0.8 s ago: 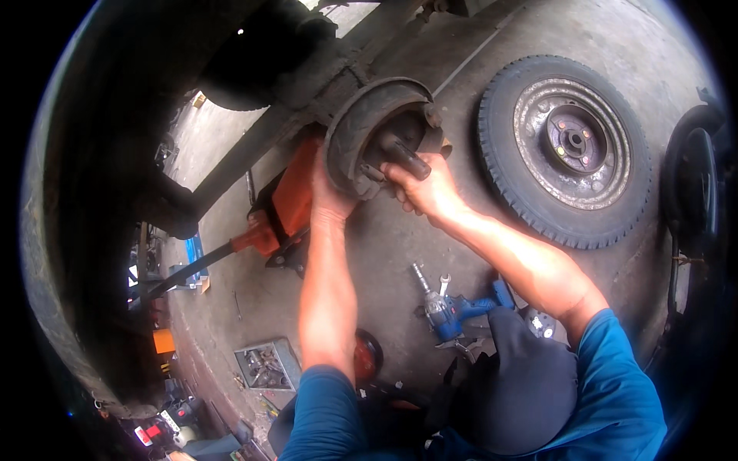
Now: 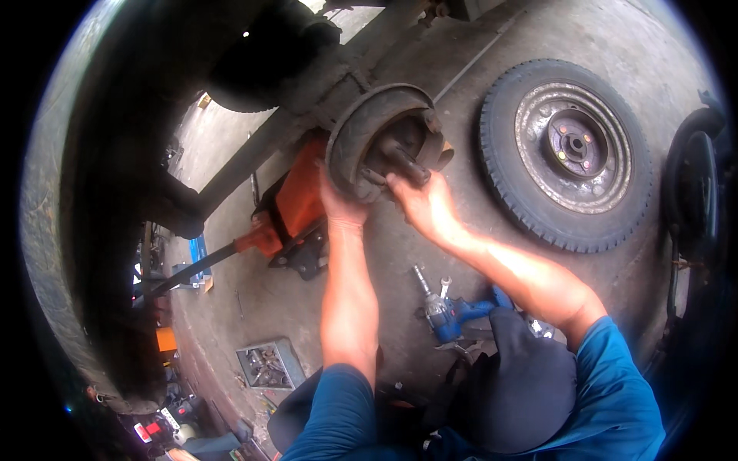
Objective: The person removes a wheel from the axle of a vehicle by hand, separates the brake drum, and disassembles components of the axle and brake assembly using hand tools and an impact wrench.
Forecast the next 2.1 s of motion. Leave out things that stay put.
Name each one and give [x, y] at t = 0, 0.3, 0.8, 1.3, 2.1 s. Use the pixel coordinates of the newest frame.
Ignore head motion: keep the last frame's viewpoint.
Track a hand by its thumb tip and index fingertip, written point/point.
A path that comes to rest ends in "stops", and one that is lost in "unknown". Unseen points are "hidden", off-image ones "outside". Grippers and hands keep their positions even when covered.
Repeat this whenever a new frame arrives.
right hand: [391, 181]/[392, 179] [390, 199]/[389, 183] [386, 204]/[388, 174] [386, 208]/[390, 175] [380, 220]/[389, 175]

